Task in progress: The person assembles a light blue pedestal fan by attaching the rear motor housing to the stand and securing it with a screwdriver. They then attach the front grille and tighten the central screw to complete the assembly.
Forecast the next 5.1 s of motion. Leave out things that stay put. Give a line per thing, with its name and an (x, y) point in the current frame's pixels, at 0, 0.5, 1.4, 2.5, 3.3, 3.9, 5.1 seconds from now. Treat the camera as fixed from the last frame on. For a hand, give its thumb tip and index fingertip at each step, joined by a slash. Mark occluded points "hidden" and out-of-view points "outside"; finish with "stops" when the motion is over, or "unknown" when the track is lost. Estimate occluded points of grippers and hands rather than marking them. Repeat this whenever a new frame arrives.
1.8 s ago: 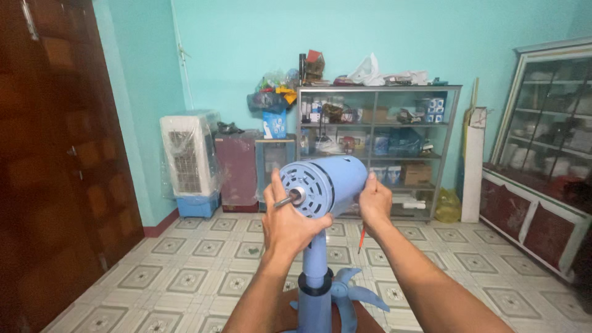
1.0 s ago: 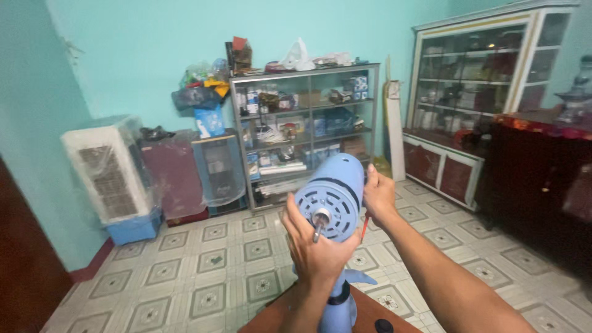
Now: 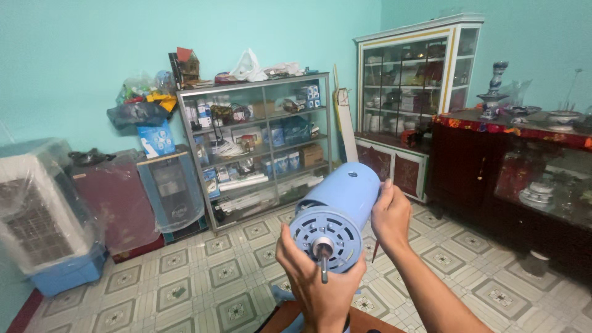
light blue rear motor housing: (347, 191) (338, 214) (330, 233) (339, 231) (337, 229) (355, 230) (367, 226)
light blue pedestal fan stand with motor: (324, 245) (319, 274) (380, 314) (374, 303) (353, 320) (356, 316) (378, 296)
orange screwdriver: (376, 249) (402, 250) (370, 240) (373, 229) (371, 227) (373, 215) hidden
small black and red knob: hidden (379, 210) (356, 229) (360, 227) (349, 216) (374, 229) (384, 231)
left hand: (361, 254)/(282, 223) (355, 278)/(263, 248) (367, 272)/(288, 260) (363, 273)/(287, 293) (337, 291)/(329, 296) (345, 291)/(337, 296) (325, 243)/(296, 249)
right hand: (388, 182)/(380, 188) (398, 200)/(375, 204) (352, 249)/(329, 204) (364, 246)/(327, 193) (358, 230)/(315, 191) (375, 240)/(344, 192) (385, 241)/(354, 190)

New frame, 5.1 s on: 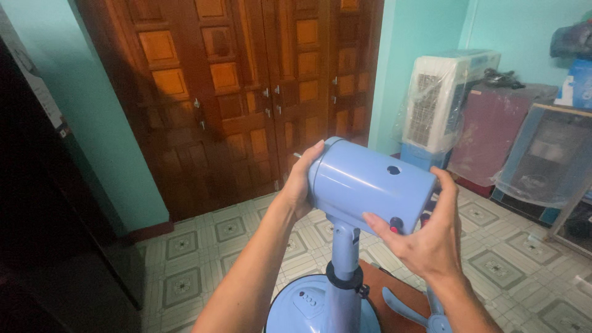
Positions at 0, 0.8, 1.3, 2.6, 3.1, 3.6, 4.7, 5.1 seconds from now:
left hand: (319, 143)/(343, 155) (315, 144)/(344, 157) (317, 143)/(344, 157) (316, 144)/(346, 154) (319, 203)/(325, 190) (318, 209)/(310, 201) (334, 165)/(326, 144) (300, 159)/(301, 167)
right hand: (369, 217)/(432, 166) (369, 216)/(428, 164) (368, 216)/(427, 163) (367, 211)/(423, 162) stops

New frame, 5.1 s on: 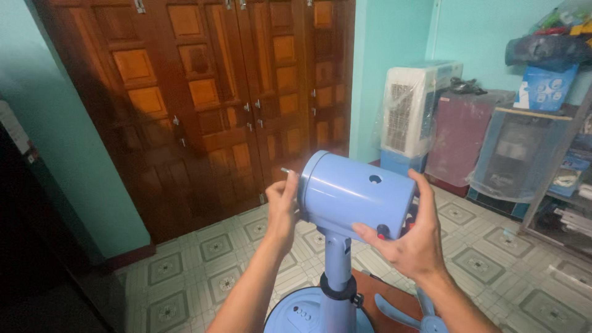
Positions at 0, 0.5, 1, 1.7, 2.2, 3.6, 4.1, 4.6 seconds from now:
light blue pedestal fan stand with motor: (338, 263) (336, 264) (329, 261) outside outside outside outside outside
orange screwdriver: (411, 226) (409, 229) (407, 240) (407, 244) (414, 238) (412, 241) stops
small black and red knob: (383, 232) (381, 234) (375, 244) (365, 245) (373, 244) (359, 247) hidden hidden
left hand: (291, 173)/(291, 181) (308, 173)/(328, 171) (314, 213)/(297, 200) (370, 248)/(356, 251) (378, 250)/(364, 249) (350, 242)/(362, 248) (374, 252)/(363, 238) (377, 255)/(364, 252)
right hand: (357, 229)/(410, 171) (356, 230)/(409, 175) (351, 243)/(417, 183) (363, 246)/(413, 181) (371, 247)/(419, 182) (365, 248)/(414, 182) stops

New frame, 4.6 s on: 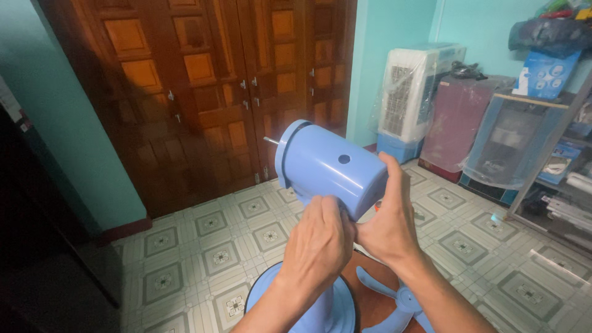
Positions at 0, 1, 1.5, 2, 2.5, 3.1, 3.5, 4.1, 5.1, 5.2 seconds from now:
light blue rear motor housing: (334, 170) (336, 168) (344, 180) (350, 159) (353, 151) (344, 143) (330, 131) (303, 169) (314, 172) (317, 173)
light blue pedestal fan stand with motor: (320, 302) (282, 288) (319, 236) (315, 232) (315, 231) (314, 232) (317, 235) (316, 285) (318, 240) (318, 240)
orange screwdriver: (377, 207) hidden hidden (400, 176) (407, 157) (398, 158) (400, 184) (404, 232) (384, 205) (384, 203)
left hand: (345, 218)/(334, 214) (342, 200)/(333, 211) (293, 173)/(294, 175) (303, 170)/(304, 191) (314, 176)/(307, 188) (318, 187)/(308, 186) (328, 196)/(309, 185) (317, 218)/(313, 199) (339, 213)/(272, 145) (342, 214)/(275, 148)
right hand: (336, 211)/(386, 151) (334, 201)/(386, 152) (325, 220)/(398, 157) (335, 169)/(403, 111) (346, 161)/(400, 106) (345, 177)/(382, 95) (308, 167)/(347, 75) (280, 208)/(315, 124) (348, 132)/(336, 154) (350, 134)/(337, 151)

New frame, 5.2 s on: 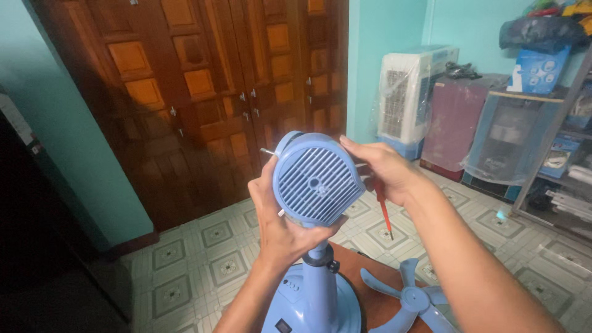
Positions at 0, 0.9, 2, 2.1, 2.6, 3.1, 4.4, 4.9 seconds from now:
light blue rear motor housing: (315, 179) (308, 148) (298, 160) (300, 160) (293, 169) (295, 174) stops
orange screwdriver: (383, 205) (381, 194) (383, 201) (385, 201) (386, 205) (390, 219) (303, 135) (279, 141)
left hand: (342, 218)/(273, 157) (339, 190)/(265, 131) (325, 203)/(262, 140) (325, 205)/(263, 141) (310, 216)/(260, 142) (307, 222)/(262, 144) (298, 223)/(291, 124) (298, 222)/(292, 127)
right hand: (346, 140)/(334, 158) (342, 117)/(338, 147) (342, 130)/(350, 168) (341, 133)/(352, 169) (343, 148)/(339, 177) (360, 158)/(349, 178) (324, 88)/(316, 68) (299, 112)/(282, 89)

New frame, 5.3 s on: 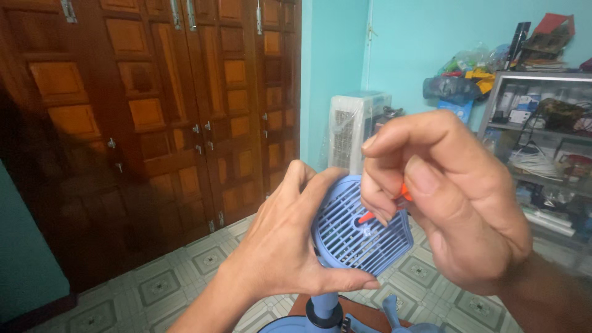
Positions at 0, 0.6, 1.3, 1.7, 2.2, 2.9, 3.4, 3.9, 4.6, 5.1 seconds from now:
light blue rear motor housing: (359, 228) (353, 229) (352, 228) (349, 232) (345, 232) (360, 239) (363, 260) stops
orange screwdriver: (390, 202) (373, 201) (374, 220) (366, 209) (366, 202) (376, 210) (379, 214) stops
left hand: (371, 290)/(342, 170) (352, 236)/(367, 215) (331, 215)/(353, 186) (336, 225)/(364, 203) (338, 227)/(362, 212) (355, 232)/(353, 216) (369, 251)/(375, 225) (382, 259)/(392, 226) (377, 251)/(358, 214) (392, 267)/(377, 222)
right hand: (419, 171)/(371, 149) (383, 224)/(365, 160) (392, 233)/(354, 204) (389, 211)/(358, 186) (390, 203)/(360, 175) (401, 227)/(379, 200) (403, 242)/(350, 237) (407, 241)/(371, 220) (408, 250)/(375, 226) (446, 217)/(428, 225)

